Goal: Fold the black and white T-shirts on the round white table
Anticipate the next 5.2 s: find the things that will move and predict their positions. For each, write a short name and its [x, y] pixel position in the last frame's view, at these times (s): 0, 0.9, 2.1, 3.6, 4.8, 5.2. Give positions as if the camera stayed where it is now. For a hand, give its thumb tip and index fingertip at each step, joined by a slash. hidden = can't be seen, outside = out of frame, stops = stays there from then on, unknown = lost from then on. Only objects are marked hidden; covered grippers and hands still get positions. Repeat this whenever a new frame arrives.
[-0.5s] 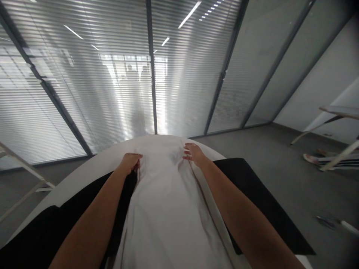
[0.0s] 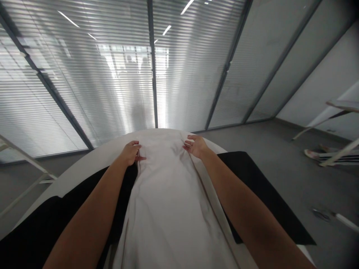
white T-shirt: [167, 202] [168, 201] [167, 198] [168, 211] stops
left hand: [144, 146]/[142, 143] [145, 141]/[146, 137] [142, 137]/[142, 132] [145, 155]/[141, 156] [141, 159]/[142, 150] [174, 166]/[171, 154]
right hand: [188, 138]/[189, 137] [183, 142]/[184, 136] [188, 128]/[187, 128] [183, 160]/[179, 161] [185, 164]/[185, 153] [185, 152]/[188, 148]

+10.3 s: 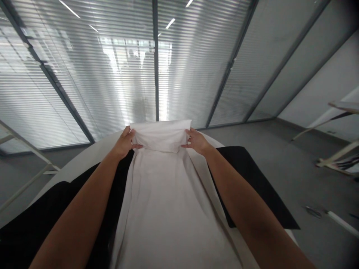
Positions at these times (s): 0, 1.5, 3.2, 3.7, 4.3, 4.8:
white T-shirt: [164, 193] [166, 201] [166, 211] [166, 214] [167, 218] [166, 221]
right hand: [185, 131]/[185, 130] [170, 150]/[170, 145] [187, 156]/[188, 147] [186, 152]/[184, 150] [188, 151]/[185, 148] [198, 155]/[193, 147]

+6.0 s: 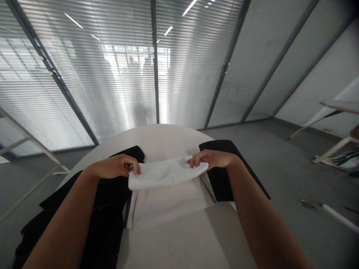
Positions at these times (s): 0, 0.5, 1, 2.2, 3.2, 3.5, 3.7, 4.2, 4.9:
white T-shirt: [167, 188] [167, 192] [167, 193] [167, 193] [166, 192] [167, 191] [170, 193] [176, 176] [187, 149]
left hand: [134, 175]/[136, 175] [131, 184]/[138, 189] [129, 192]/[140, 201] [151, 187]/[147, 172] [141, 197]/[143, 181] [143, 197]/[143, 180] [137, 193]/[139, 178] [134, 191]/[134, 177] [119, 189]/[118, 176]
right hand: [204, 173]/[196, 168] [203, 177]/[195, 176] [206, 178]/[198, 179] [183, 174]/[187, 163] [189, 180]/[195, 166] [194, 177]/[197, 163] [198, 175]/[196, 171] unknown

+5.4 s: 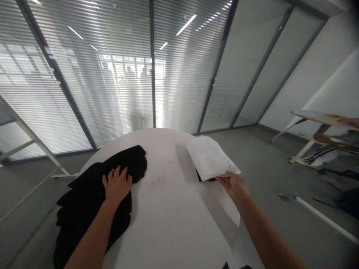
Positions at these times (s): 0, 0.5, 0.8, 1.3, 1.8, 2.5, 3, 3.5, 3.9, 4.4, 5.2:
black T-shirt with pink lettering: [94, 202] [94, 202] [94, 202] [94, 202] [103, 202] [95, 198] [107, 194] [125, 206] [127, 194] [134, 200] [144, 205]
left hand: [129, 176]/[126, 167] [128, 175]/[126, 167] [128, 176]/[126, 167] [128, 176]/[126, 168] [100, 174]/[95, 170] [121, 170]/[119, 166] [165, 177]/[168, 174] [161, 175]/[168, 172] [110, 156]/[113, 153] [117, 177]/[117, 182] [116, 202]/[120, 204]
right hand: [225, 171]/[229, 169] [224, 176]/[229, 175] [238, 174]/[246, 172] [170, 176]/[170, 166] [170, 178]/[170, 169] [170, 178]/[170, 169] [173, 177]/[172, 159] [171, 184]/[165, 179] [185, 171]/[182, 170] [185, 215]/[177, 182] [214, 185]/[206, 185]

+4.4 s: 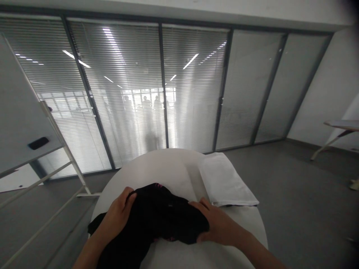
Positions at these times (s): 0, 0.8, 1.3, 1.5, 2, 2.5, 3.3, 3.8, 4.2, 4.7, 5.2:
black T-shirt with pink lettering: [149, 220] [159, 226] [148, 200] [138, 172] [157, 195] [163, 211] [162, 211] [162, 215] [160, 216] [165, 220] [164, 221]
left hand: [135, 194]/[135, 199] [134, 218]/[137, 220] [85, 162]/[93, 155] unknown
right hand: [200, 242]/[189, 204] [226, 208]/[218, 208] [256, 121]/[246, 130] [289, 74]/[261, 95] [188, 124]/[195, 123] [181, 183]/[180, 178] [180, 192]/[180, 188] [198, 215]/[196, 217] [208, 254]/[201, 208] [237, 241]/[220, 198] [224, 217]/[218, 212]

